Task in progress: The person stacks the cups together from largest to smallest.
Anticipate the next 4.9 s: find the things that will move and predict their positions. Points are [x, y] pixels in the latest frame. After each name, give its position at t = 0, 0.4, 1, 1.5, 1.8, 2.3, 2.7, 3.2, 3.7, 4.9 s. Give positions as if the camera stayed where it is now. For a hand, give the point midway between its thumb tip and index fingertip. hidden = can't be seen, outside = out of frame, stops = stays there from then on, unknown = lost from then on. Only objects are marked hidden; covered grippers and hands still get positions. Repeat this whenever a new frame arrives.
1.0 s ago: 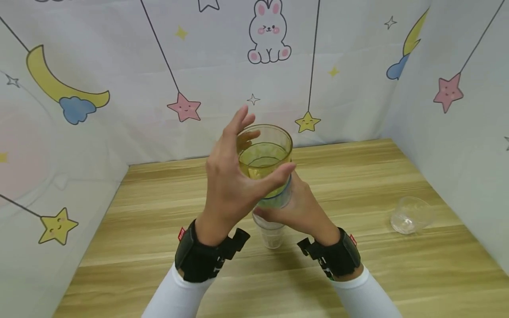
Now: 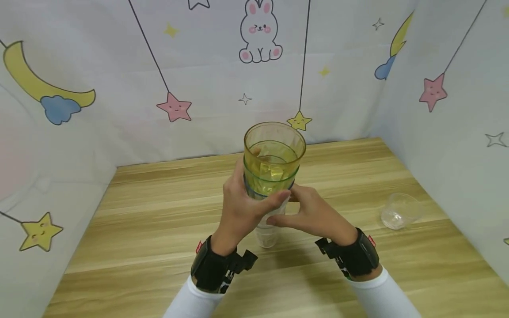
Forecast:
clear plastic cup: [399, 212] [399, 212] [399, 212] [399, 212] [399, 212] [399, 212] [399, 212] [393, 213] [384, 212] [355, 196]
left hand: [271, 170] [269, 176] [265, 183] [263, 193] [263, 197] [265, 199] [266, 201] [266, 206] stops
right hand: [263, 200] [271, 204] [302, 198] [334, 195] [344, 196] [363, 196] [378, 198] [387, 201] [375, 199] [352, 183]

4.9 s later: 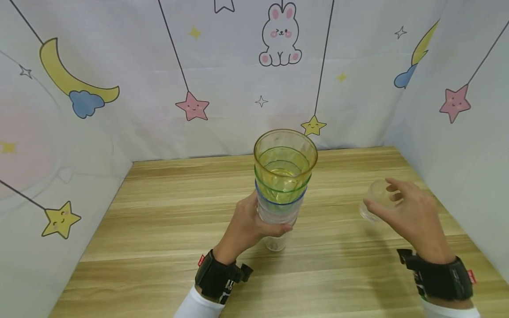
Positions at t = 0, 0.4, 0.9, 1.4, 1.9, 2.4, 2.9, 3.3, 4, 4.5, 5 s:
clear plastic cup: [380, 201] [375, 196] [372, 189] [367, 182] [361, 172] [353, 168] [353, 159] [355, 147] [354, 127] [336, 120] [315, 121]
right hand: [369, 190] [364, 184] [360, 179] [355, 172] [350, 162] [344, 153] [343, 139] [342, 126] [337, 102] [318, 98] [298, 105]

